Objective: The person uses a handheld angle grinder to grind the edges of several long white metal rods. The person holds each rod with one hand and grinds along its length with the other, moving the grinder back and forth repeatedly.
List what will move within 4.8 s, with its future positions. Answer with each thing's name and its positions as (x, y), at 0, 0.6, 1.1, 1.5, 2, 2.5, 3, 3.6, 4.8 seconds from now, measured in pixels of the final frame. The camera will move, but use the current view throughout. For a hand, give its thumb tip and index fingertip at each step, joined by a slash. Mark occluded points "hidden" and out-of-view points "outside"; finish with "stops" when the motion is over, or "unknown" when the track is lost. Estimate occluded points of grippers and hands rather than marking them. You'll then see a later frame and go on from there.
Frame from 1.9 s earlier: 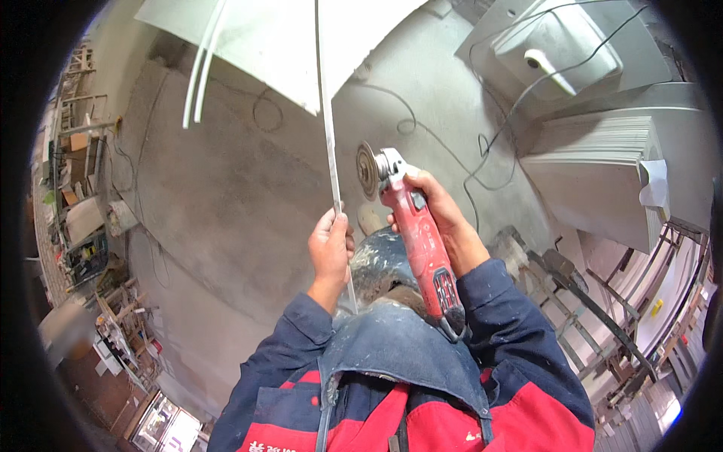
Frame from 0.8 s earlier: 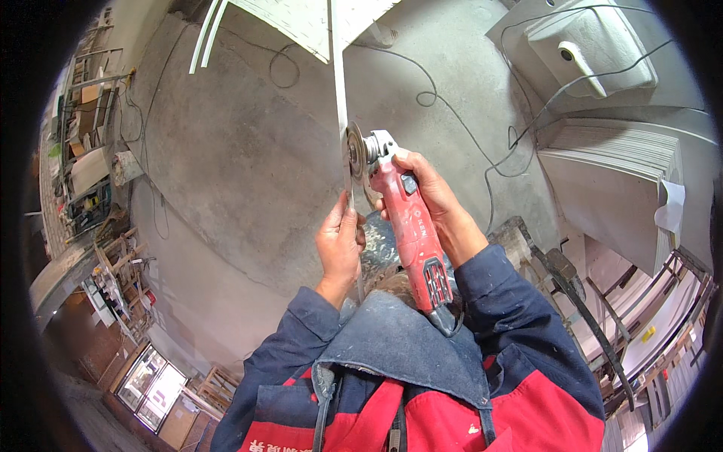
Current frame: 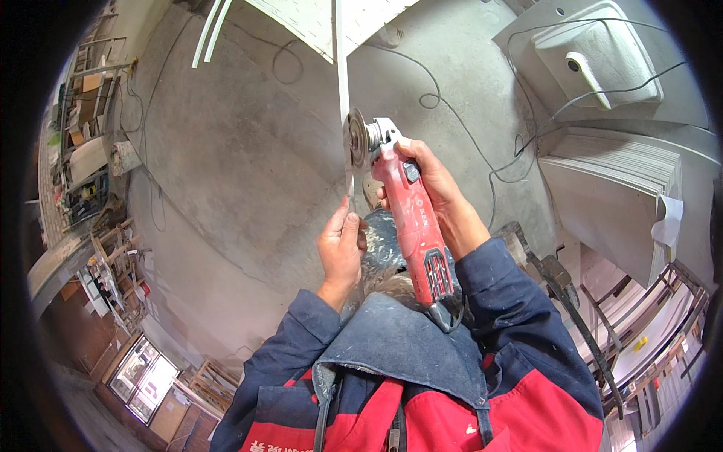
red angle grinder: (409, 207) (415, 204) (415, 184) (419, 174) (416, 158) (510, 212) (566, 183) (473, 32) (471, 0)
long white rod: (346, 130) (352, 132) (354, 133) (355, 135) (351, 131) (310, 93) (325, 12) (367, 37) (372, 36)
left hand: (353, 213)/(348, 195) (357, 214)/(351, 196) (358, 217)/(352, 200) (360, 220)/(353, 202) (355, 214)/(349, 198) (305, 155)/(313, 156) (316, 74)/(316, 84) (321, 67)/(315, 76) (317, 69)/(312, 75)
right hand: (401, 139)/(385, 150) (411, 135)/(389, 153) (411, 112)/(390, 133) (412, 103)/(391, 123) (412, 90)/(393, 109) (522, 159)/(492, 166) (595, 158)/(558, 143) (456, 51)/(489, 16) (457, 16)/outside

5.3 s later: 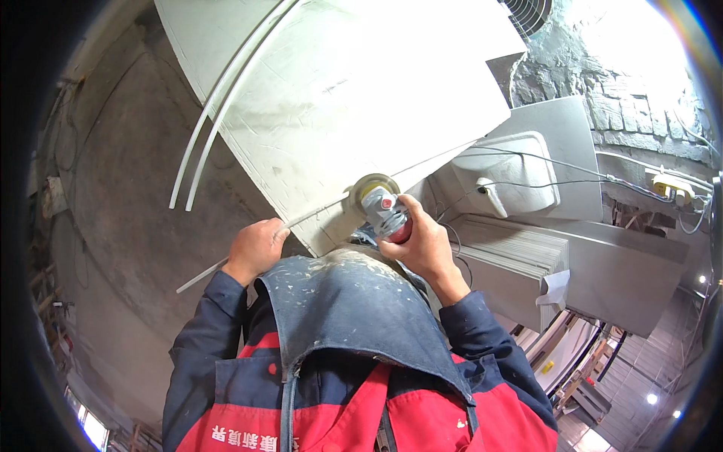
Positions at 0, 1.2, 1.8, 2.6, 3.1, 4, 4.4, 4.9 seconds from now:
red angle grinder: (389, 217) (470, 171) (426, 192) (486, 167) (476, 181) (418, 194) (449, 182) (487, 167)
long white rod: (334, 202) (348, 194) (335, 196) (354, 189) (353, 190) (345, 191) (351, 189) (355, 187)
left hand: (287, 232)/(280, 233) (283, 231)/(274, 233) (263, 236)/(253, 239) (262, 239)/(250, 243) stops
right hand: (386, 240)/(405, 196) (456, 182)/(483, 161) (416, 212)/(438, 177) (473, 172)/(499, 156) (468, 175)/(488, 171) (412, 215)/(437, 183) (438, 197)/(464, 172) (474, 172)/(501, 160)

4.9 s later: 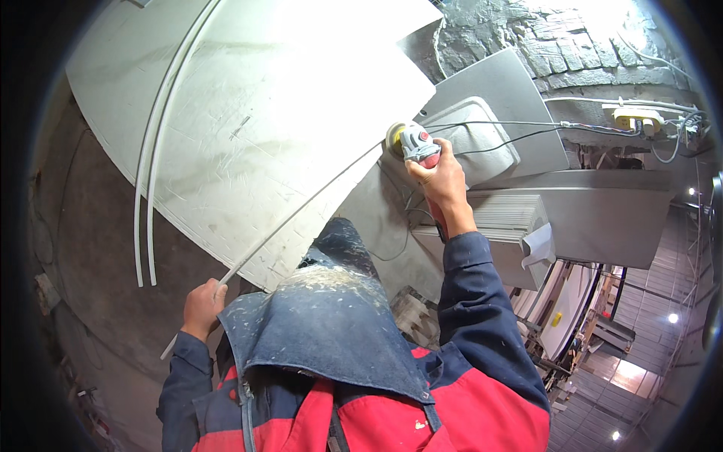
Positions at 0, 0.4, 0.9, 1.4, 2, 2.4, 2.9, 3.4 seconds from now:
red angle grinder: (423, 154) (401, 168) (308, 239) (344, 212) (383, 177) (410, 156) (428, 143) (337, 218)
long white rod: (298, 211) (294, 212) (268, 234) (273, 230) (283, 219) (288, 213) (291, 210) (276, 222)
right hand: (408, 164)/(437, 142) (391, 186)/(415, 157) (319, 267)/(316, 217) (346, 237)/(354, 190) (377, 199)/(396, 161) (400, 174)/(423, 144) (417, 155)/(441, 133) (345, 240)/(348, 195)

